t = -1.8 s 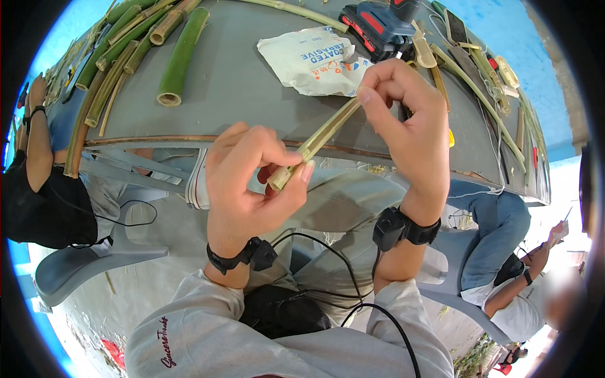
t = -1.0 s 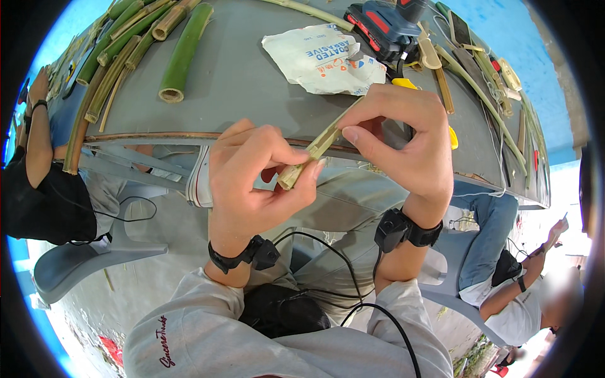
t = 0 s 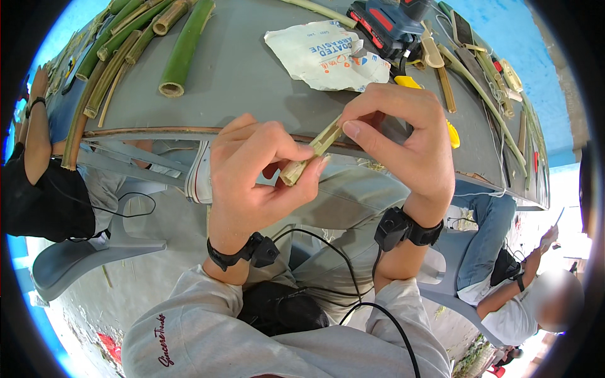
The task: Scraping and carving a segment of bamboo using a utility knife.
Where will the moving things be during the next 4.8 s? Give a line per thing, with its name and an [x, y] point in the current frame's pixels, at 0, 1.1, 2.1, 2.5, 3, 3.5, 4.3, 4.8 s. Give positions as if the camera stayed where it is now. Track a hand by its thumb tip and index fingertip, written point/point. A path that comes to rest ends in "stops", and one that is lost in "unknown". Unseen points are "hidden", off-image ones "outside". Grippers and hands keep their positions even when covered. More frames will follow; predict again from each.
left hand: [316, 156]/[299, 159] [314, 158]/[303, 153] [322, 156]/[305, 148] [322, 156]/[305, 147] [318, 158]/[307, 151] [312, 157]/[303, 149] [319, 159]/[301, 142] [326, 168]/[311, 149]
right hand: [351, 130]/[353, 125] [355, 128]/[358, 121] [355, 128]/[359, 123] [359, 134]/[359, 124] [358, 135]/[359, 126] [366, 134]/[365, 124] [360, 132]/[359, 124] [358, 136]/[359, 128]

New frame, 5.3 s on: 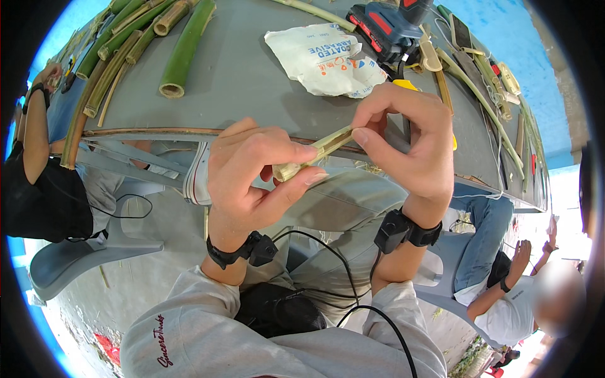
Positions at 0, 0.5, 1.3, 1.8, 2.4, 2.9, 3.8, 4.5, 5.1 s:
pale slotted bamboo piece: [327, 145] [318, 153] [292, 187] [292, 186] [294, 186] [296, 188] [308, 178] [309, 178] [316, 185]
left hand: [326, 171]/[307, 152] [295, 158]/[282, 135] [267, 163]/[268, 146] [254, 167]/[265, 149] [259, 167]/[265, 149] [268, 173]/[271, 152] [260, 153]/[268, 141] [267, 154]/[276, 141] [310, 147]/[303, 147]
right hand: [362, 137]/[363, 130] [365, 147]/[353, 131] [338, 196]/[335, 195] [351, 194]/[344, 188] [337, 195]/[336, 198] [343, 195]/[339, 191] [368, 105]/[366, 106] [328, 181]/[317, 148] [319, 170]/[331, 159]

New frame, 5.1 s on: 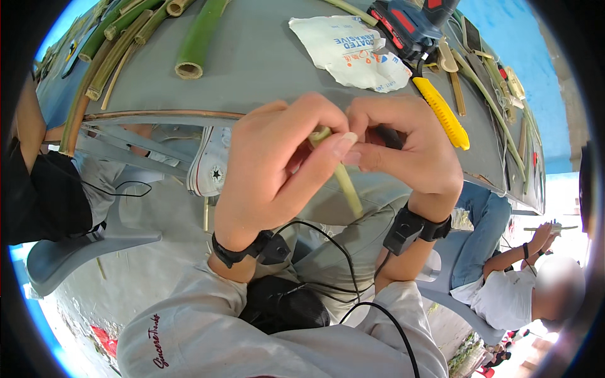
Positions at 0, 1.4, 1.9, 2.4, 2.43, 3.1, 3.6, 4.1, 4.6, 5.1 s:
pale slotted bamboo piece: [342, 176] [338, 164] [338, 165] [329, 173] [330, 172] [334, 170] [335, 169] [362, 80] [367, 100] [382, 79]
torn sandpaper sheet: [350, 53] [350, 53] [350, 53] [348, 40] [349, 38] [400, 65] [378, 68] [431, 63] [358, 82] [382, 99]
left hand: [340, 137]/[333, 137] [320, 176]/[303, 156] [331, 180]/[311, 157] [309, 183]/[300, 165] [309, 183]/[300, 165] [315, 178]/[304, 161] [316, 175]/[305, 156] [315, 147]/[264, 135] [337, 147]/[313, 124] [349, 151]/[331, 111]
right hand: [345, 161]/[356, 150] [351, 181]/[338, 159] [351, 172]/[344, 156] [362, 103]/[356, 81] [363, 102]/[358, 76] [421, 108]/[433, 54] [420, 111]/[425, 53] [447, 104]/[457, 66] [387, 166]/[396, 112] [351, 140]/[378, 133]

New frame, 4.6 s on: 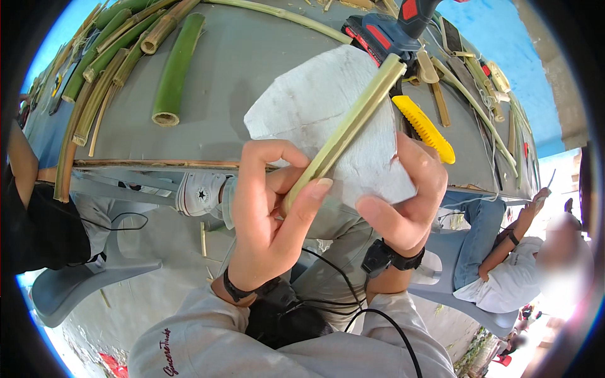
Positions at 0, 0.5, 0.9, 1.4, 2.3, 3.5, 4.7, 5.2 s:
pale slotted bamboo piece: [344, 134] [357, 112] [394, 154] [385, 143] [412, 136] [388, 172] [298, 262] [270, 216]
torn sandpaper sheet: [333, 121] [363, 132] [370, 156] [364, 162] [377, 155] [443, 128] [358, 240] [370, 232]
left hand: [318, 185]/[292, 165] [329, 190]/[308, 151] [330, 203]/[326, 167] [325, 199]/[323, 167] [319, 200]/[316, 184] [347, 212]/[333, 202] [262, 284]/[258, 277] [209, 260]/[221, 262]
right hand: [366, 204]/[373, 149] [329, 183]/[358, 167] [355, 172]/[353, 144] [347, 175]/[343, 159] [375, 169]/[366, 139] [423, 143]/[448, 116] [344, 229]/[333, 204] [353, 226]/[348, 203]

